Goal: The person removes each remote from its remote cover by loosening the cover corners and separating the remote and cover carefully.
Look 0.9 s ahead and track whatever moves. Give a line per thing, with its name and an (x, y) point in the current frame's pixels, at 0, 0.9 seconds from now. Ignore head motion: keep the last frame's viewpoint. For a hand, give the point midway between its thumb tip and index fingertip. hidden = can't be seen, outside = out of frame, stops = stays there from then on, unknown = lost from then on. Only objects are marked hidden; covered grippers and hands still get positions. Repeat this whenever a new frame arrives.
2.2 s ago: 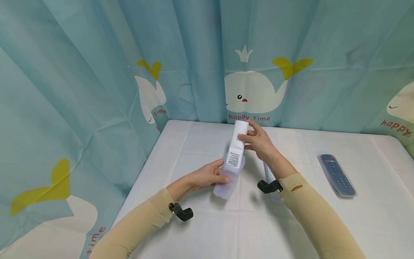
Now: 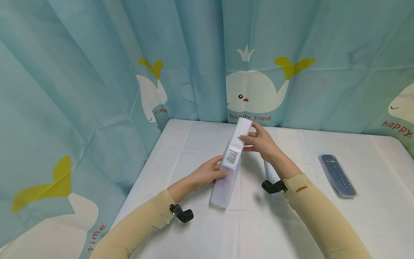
slim white remote: (238, 143) (253, 129)
right hand: (243, 129) (258, 121)

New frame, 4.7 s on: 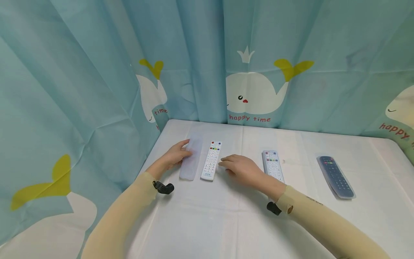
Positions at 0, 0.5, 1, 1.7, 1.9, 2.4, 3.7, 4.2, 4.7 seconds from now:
left hand: (190, 146) (189, 147) (186, 147) (206, 140) (220, 145) (249, 164) (269, 174) (272, 174) (268, 170)
right hand: (224, 168) (236, 170) (243, 170) (265, 154) (274, 150) (280, 157) (282, 173) (281, 172) (279, 170)

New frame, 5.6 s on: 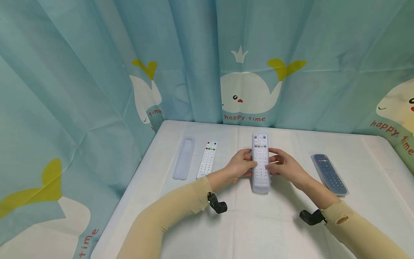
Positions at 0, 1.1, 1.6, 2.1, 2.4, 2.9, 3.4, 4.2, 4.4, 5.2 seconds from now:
large white remote: (261, 163) (261, 148) (261, 146) (260, 146) (260, 148) (261, 158) (261, 172) (259, 188) (259, 184) (260, 168)
large translucent remote cover: (261, 165) (261, 151) (261, 148) (260, 148) (260, 151) (261, 159) (261, 173) (260, 189) (259, 185) (260, 170)
left hand: (256, 158) (257, 145) (257, 142) (256, 145) (255, 148) (250, 156) (257, 168) (256, 182) (256, 177) (257, 162)
right hand: (267, 158) (267, 145) (267, 143) (265, 145) (265, 149) (265, 160) (264, 173) (264, 179) (264, 176) (266, 164)

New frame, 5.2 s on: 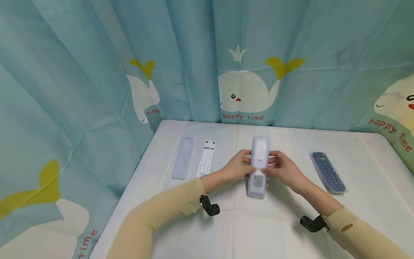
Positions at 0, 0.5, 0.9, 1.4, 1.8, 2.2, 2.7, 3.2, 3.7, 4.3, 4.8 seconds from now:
large white remote: (259, 167) (262, 157) (263, 155) (264, 155) (264, 155) stops
large translucent remote cover: (259, 169) (262, 159) (263, 157) (263, 157) (264, 157) stops
left hand: (255, 161) (258, 152) (259, 151) (261, 149) (263, 145) (264, 145) (263, 146) (264, 147) (264, 148) (264, 147) (263, 143)
right hand: (265, 162) (268, 154) (269, 152) (270, 152) (276, 138) (275, 135) (276, 135) (271, 138) (267, 141) (271, 140) (269, 143)

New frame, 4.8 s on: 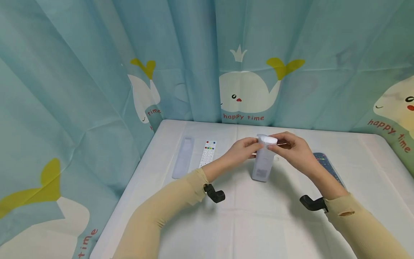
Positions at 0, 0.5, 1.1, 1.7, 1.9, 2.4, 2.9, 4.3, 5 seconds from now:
left hand: (264, 144) (261, 135) (257, 138) (254, 156) (255, 155) (255, 148) (266, 150) (270, 160) (258, 151)
right hand: (270, 143) (270, 143) (270, 143) (270, 142) (270, 141) (273, 139) (271, 134) stops

